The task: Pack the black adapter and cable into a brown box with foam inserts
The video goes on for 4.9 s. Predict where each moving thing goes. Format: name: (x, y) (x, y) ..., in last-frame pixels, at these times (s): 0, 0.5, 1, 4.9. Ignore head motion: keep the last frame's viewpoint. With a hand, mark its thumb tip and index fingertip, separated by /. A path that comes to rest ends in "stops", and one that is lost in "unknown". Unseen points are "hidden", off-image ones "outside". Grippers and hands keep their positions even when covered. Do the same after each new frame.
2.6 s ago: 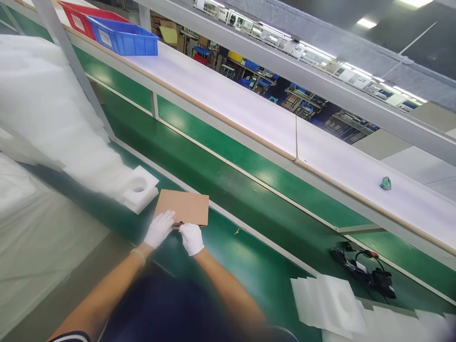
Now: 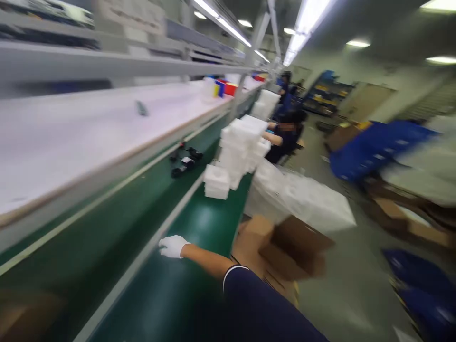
open brown cardboard box: (294, 250) (296, 248) (298, 247) outside

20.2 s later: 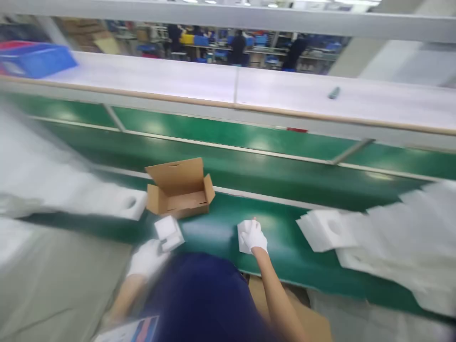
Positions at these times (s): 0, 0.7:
small white foam insert: (169, 233) (154, 228)
white foam insert: (247, 237) (267, 237)
left hand: (164, 252)/(159, 246) (145, 245)/(150, 238)
right hand: (246, 231)/(255, 219) (261, 226)/(271, 220)

